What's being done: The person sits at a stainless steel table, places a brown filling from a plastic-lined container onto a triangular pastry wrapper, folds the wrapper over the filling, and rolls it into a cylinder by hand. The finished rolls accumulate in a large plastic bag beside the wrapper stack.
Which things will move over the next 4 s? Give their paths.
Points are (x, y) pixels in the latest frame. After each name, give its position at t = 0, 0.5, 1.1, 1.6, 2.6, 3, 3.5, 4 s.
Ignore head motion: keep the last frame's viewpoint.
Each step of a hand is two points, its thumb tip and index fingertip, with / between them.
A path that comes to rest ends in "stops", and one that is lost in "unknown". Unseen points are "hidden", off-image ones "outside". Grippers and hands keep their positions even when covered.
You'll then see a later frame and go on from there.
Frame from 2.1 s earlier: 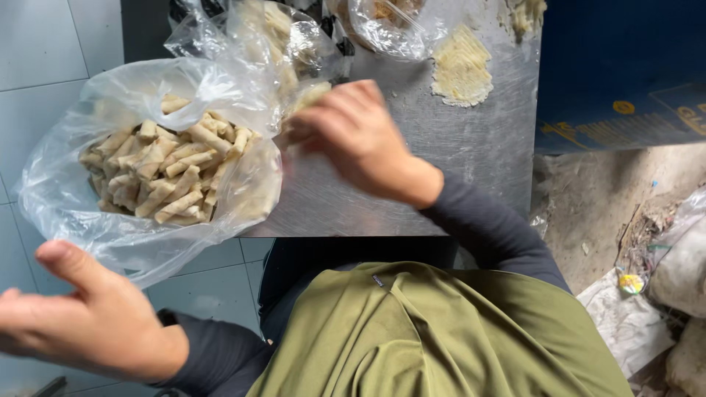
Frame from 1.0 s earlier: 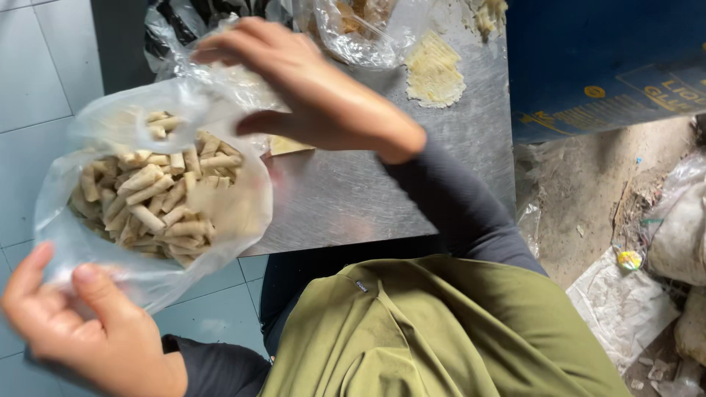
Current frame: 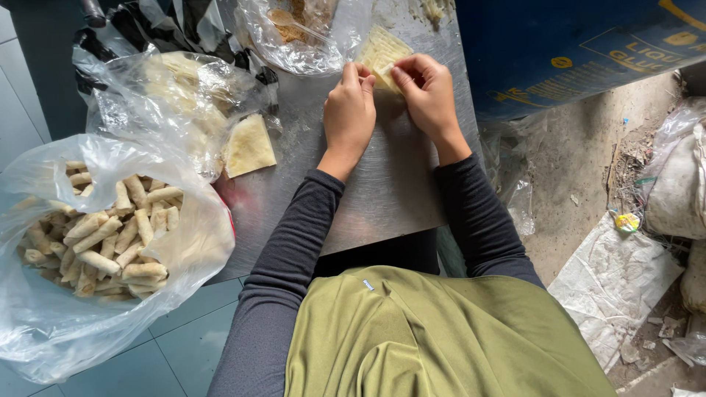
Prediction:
triangular pastry wrapper: hidden hidden (386, 56) (414, 27) (353, 140) stops
triangular pastry wrapper: (384, 61) (398, 70) (413, 124) (424, 128) stops
small clear plastic spoon: hidden hidden hidden hidden (314, 18) (314, 29) (343, 62) (364, 145)
thin stack of pastry wrappers: (383, 55) (386, 52) (395, 55) (397, 56) (382, 73) stops
left hand: (370, 75)/(364, 74) (368, 71)/(369, 58) (371, 62)/(370, 51) (378, 56)/(376, 51) (336, 154)/(326, 124) (333, 153)/(327, 126) (328, 149)/(321, 125) (329, 147)/(323, 124)
right hand: (392, 69)/(393, 68) (408, 57)/(403, 58) (405, 121)/(409, 105) (420, 6)/(419, 11) (334, 20)/(332, 9) (339, 30)/(334, 27) (390, 72)/(382, 66) (403, 145)/(394, 140)

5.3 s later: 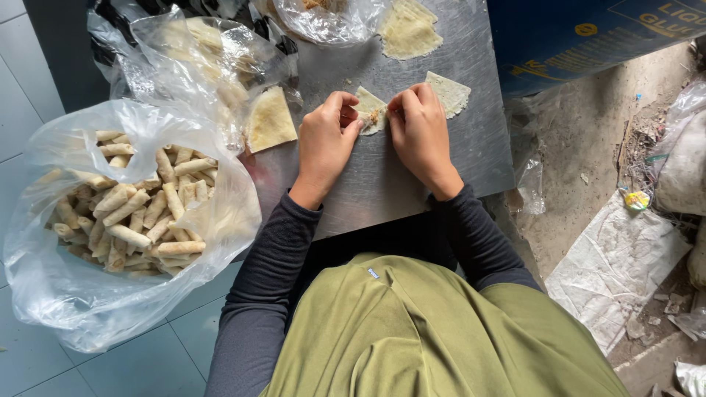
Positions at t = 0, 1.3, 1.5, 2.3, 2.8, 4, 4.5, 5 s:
triangular pastry wrapper: (371, 112) (364, 108) (365, 103) (365, 93) (363, 96) (135, 242) hidden hidden
triangular pastry wrapper: (448, 95) (448, 95) (448, 95) (448, 95) (448, 95) (448, 95) (448, 95) (394, 112)
left hand: (360, 120)/(353, 104) (355, 109)/(358, 103) (363, 119)/(356, 113) (362, 98)/(352, 99) (359, 99)/(351, 98) (136, 238)/(122, 242) (351, 161)/(334, 146) (383, 120)/(368, 113)
right hand: (392, 111)/(395, 107) (372, 102)/(375, 97) (373, 118)/(379, 111) (369, 94)/(379, 89) (370, 96)/(375, 91) (371, 72)/(372, 66) outside outside

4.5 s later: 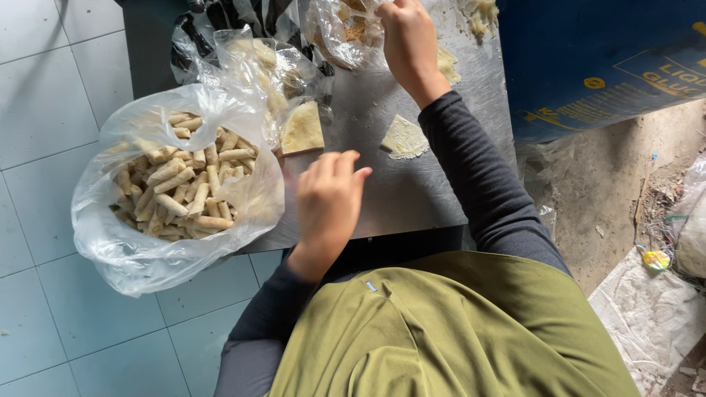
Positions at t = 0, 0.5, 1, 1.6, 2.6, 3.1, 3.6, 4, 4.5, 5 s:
small clear plastic spoon: (362, 13) (368, 28) (387, 32) (416, 141) (439, 120) (359, 35) stops
left hand: (367, 172)/(354, 156) (400, 143)/(387, 136) (391, 139)/(383, 125) (376, 143)/(372, 131) (378, 148)/(377, 132) (386, 148)/(380, 136) (394, 164)/(392, 149) (388, 155)/(395, 144) (386, 146)/(390, 146) (383, 145)/(387, 143)
right hand: (385, 17)/(382, 14) (388, 26)/(380, 23) (424, 43)/(417, 35) (448, 145)/(440, 140) (471, 138)/(469, 129) (394, 46)/(403, 37) (423, 146)/(427, 142) (409, 155)/(407, 142) (404, 156)/(400, 149) (401, 139)/(405, 137)

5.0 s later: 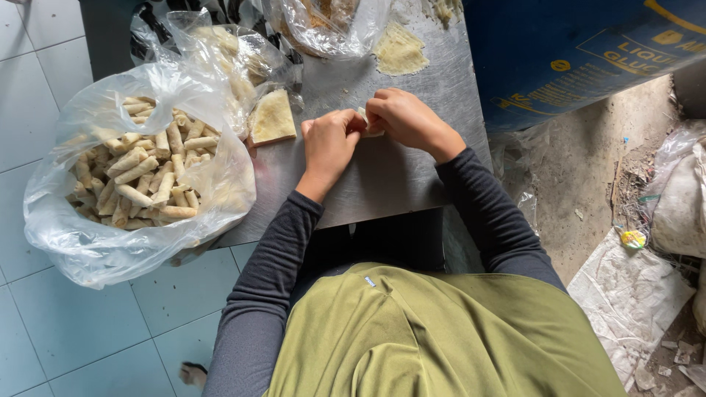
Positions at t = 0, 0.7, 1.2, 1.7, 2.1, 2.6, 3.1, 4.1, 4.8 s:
triangular pastry wrapper: (368, 126) (364, 123) (362, 120) (363, 122) (363, 111) (239, 131) (137, 158) hidden hidden
triangular pastry wrapper: hidden hidden hidden hidden hidden hidden hidden (426, 6) (442, 0)
left hand: (356, 132)/(360, 129) (365, 129)/(358, 125) (362, 123)/(355, 121) (357, 125)/(348, 125) (356, 94)/(349, 93) (234, 156)/(228, 158) (140, 179)/(126, 172) (374, 67)/(370, 61) (388, 59)/(380, 58)
right hand: (374, 125)/(378, 122) (366, 131)/(374, 124) (364, 122)/(371, 115) (369, 119)/(376, 114) (375, 72)/(381, 72) (388, 65)/(390, 62) (372, 109)/(353, 106) (385, 81)/(388, 66) (398, 62)/(401, 57)

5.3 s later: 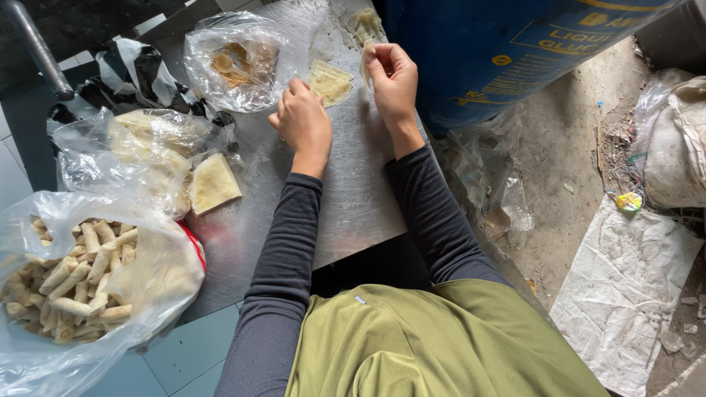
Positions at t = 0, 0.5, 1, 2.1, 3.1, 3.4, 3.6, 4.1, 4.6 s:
triangular pastry wrapper: (329, 83) (329, 82) (319, 132) (308, 145) (300, 151) stops
triangular pastry wrapper: (367, 64) (372, 62) (362, 95) (326, 142) stops
small clear plastic spoon: (243, 75) (243, 75) hidden (251, 56) (271, 64) (309, 131) (318, 147) (315, 159) (280, 77)
left hand: (319, 95)/(303, 89) (321, 98)/(313, 95) (304, 130)/(298, 133) (294, 152)/(285, 150) (280, 154)/(278, 152) (279, 155)/(276, 150) stops
right hand: (366, 52)/(365, 52) (371, 49)/(369, 49) (354, 86)/(354, 86) (272, 61)/(268, 54) (306, 67)/(296, 64) (342, 130)/(333, 129) (347, 145)/(337, 142) (356, 165)/(336, 159) (314, 91)/(309, 87)

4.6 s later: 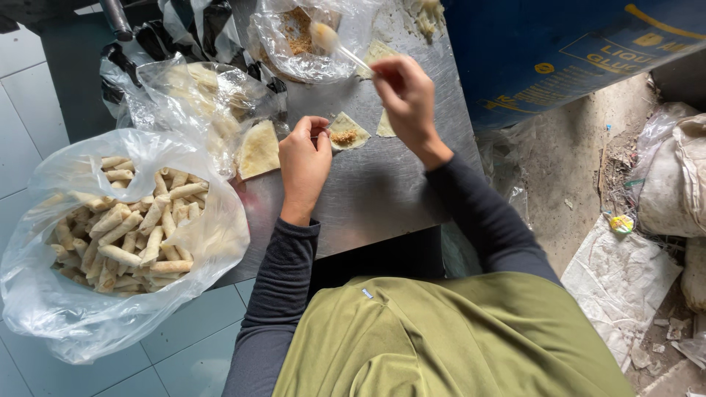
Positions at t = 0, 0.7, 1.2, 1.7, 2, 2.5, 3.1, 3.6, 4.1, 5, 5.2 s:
triangular pastry wrapper: (346, 132) (349, 133) (343, 127) (340, 129) (338, 127) (340, 128) (337, 124) (342, 120) (338, 113) (216, 187) (126, 246)
triangular pastry wrapper: (386, 124) (386, 124) (386, 124) (386, 124) (386, 124) (386, 124) (386, 124) (386, 124) (386, 124) (351, 133) (358, 133)
small clear plastic spoon: (344, 52) (309, 47) stops
left hand: (323, 129)/(324, 122) (338, 133)/(332, 121) (338, 132)/(334, 118) (333, 136)/(332, 134) (335, 128)/(331, 125) (335, 135)/(333, 137) (337, 127)/(333, 123) (337, 120)/(330, 118) (329, 106)/(319, 104) (220, 208)/(217, 209) (147, 265)/(120, 265)
right hand: (374, 72)/(371, 66) (364, 136)/(369, 131) (350, 146)/(343, 135) (346, 149)/(345, 139) (342, 131)/(351, 124) (348, 139)/(352, 133) (342, 127)/(351, 122) (342, 117)/(349, 111) (343, 106)/(350, 105) (357, 124)/(359, 117) (337, 62)/(345, 50)

